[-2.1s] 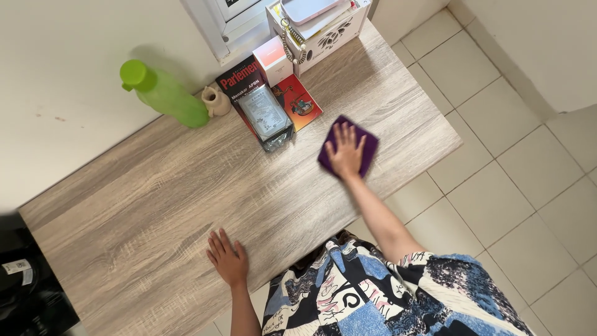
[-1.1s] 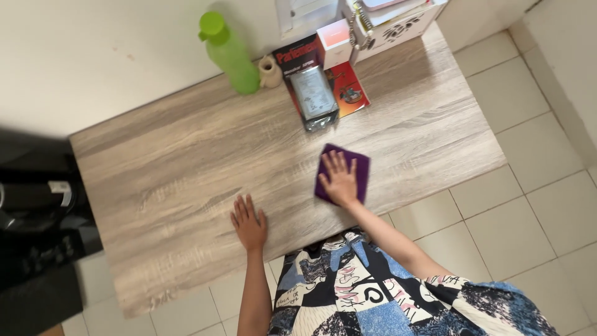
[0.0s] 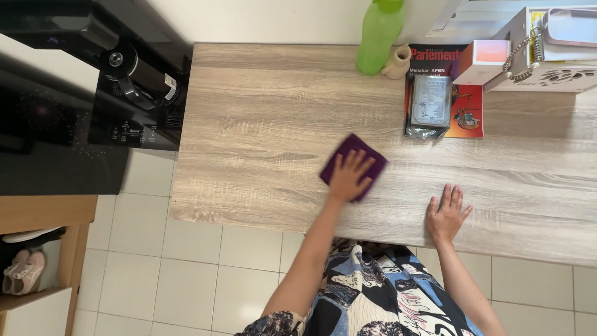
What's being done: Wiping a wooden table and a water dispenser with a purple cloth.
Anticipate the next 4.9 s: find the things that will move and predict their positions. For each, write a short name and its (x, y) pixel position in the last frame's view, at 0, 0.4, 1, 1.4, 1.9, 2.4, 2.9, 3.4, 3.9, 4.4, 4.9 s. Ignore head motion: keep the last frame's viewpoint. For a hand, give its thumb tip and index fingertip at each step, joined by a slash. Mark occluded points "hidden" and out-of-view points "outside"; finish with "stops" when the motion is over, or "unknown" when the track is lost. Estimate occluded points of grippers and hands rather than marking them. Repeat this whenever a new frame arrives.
purple cloth: (354, 167) (253, 174) (326, 209) (227, 198) (288, 167) (333, 189) (222, 152) (329, 159) (356, 161) (290, 92) (285, 115)
left hand: (371, 178)/(373, 157) (270, 172)/(261, 155) (341, 223)/(341, 201) (244, 197)/(233, 181) (307, 168)/(295, 149) (350, 203)/(351, 180) (239, 148)/(228, 133) (345, 170)/(344, 148) (360, 180)/(375, 165) (307, 99)/(305, 77) (301, 119)/(296, 98)

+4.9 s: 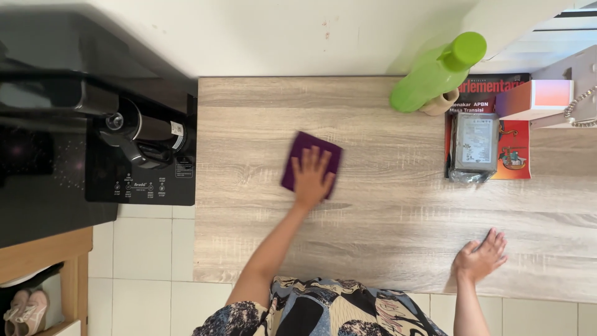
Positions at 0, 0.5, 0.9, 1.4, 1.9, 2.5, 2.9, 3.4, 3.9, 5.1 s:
purple cloth: (312, 165) (348, 116) (281, 103) (231, 120) (272, 192) (311, 219) (301, 231) (263, 176) (232, 137) (224, 214)
left hand: (333, 173)/(326, 149) (368, 125)/(366, 101) (302, 103)/(293, 83) (251, 117)/(236, 100) (292, 189)/(277, 171) (252, 235)/(228, 233) (223, 250)/(196, 256) stops
right hand: (476, 240)/(495, 227) (476, 241)/(496, 228) (477, 236)/(496, 225) (480, 236)/(497, 226) (482, 237)/(497, 226) (390, 217)/(397, 199) (288, 260)/(279, 225) (243, 197)/(244, 165) (214, 148)/(211, 131) (212, 227)/(200, 224)

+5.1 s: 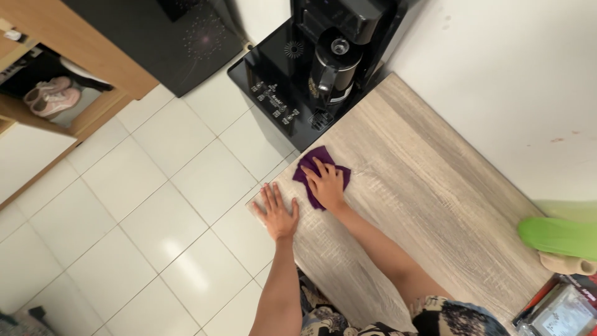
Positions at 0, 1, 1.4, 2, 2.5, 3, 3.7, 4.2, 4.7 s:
purple cloth: (321, 175) (295, 209) (292, 221) (325, 205) (306, 228) (323, 245) (405, 299) (403, 305) outside
left hand: (294, 198)/(272, 183) (231, 213)/(229, 203) (244, 212)/(250, 207) (241, 203)/(245, 201) (254, 197)/(254, 195) (277, 200)/(271, 192) (328, 208)/(323, 185) (330, 211)/(327, 188) (343, 203)/(340, 182)
right hand: (307, 177)/(302, 166) (276, 222)/(276, 201) (277, 240)/(270, 220) (308, 213)/(310, 193) (285, 241)/(288, 221) (301, 255)/(307, 236) (384, 293)/(402, 285) (389, 301)/(412, 296) outside

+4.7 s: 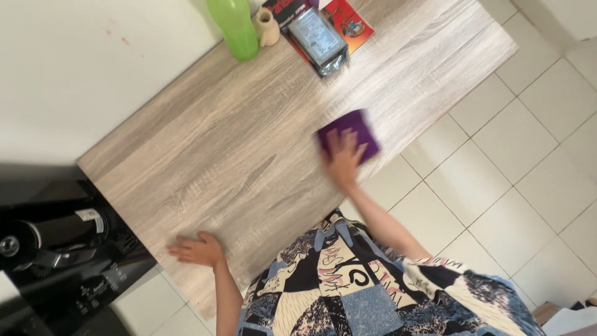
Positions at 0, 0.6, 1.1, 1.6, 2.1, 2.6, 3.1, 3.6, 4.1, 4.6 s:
purple cloth: (348, 140) (332, 123) (278, 151) (348, 129) (366, 122) (360, 124) (343, 119) (251, 147) (223, 137) (215, 148)
left hand: (198, 230)/(173, 235) (202, 214)/(174, 217) (205, 212)/(177, 215) (202, 209)/(175, 212) stops
right hand: (318, 151)/(329, 129) (308, 144)/(310, 122) (266, 178)/(260, 157) (320, 140)/(332, 118) (341, 131)/(352, 112) (338, 131)/(348, 113) (317, 131)/(327, 108) (238, 170)/(230, 149) (218, 164)/(204, 149) (215, 167)/(199, 152)

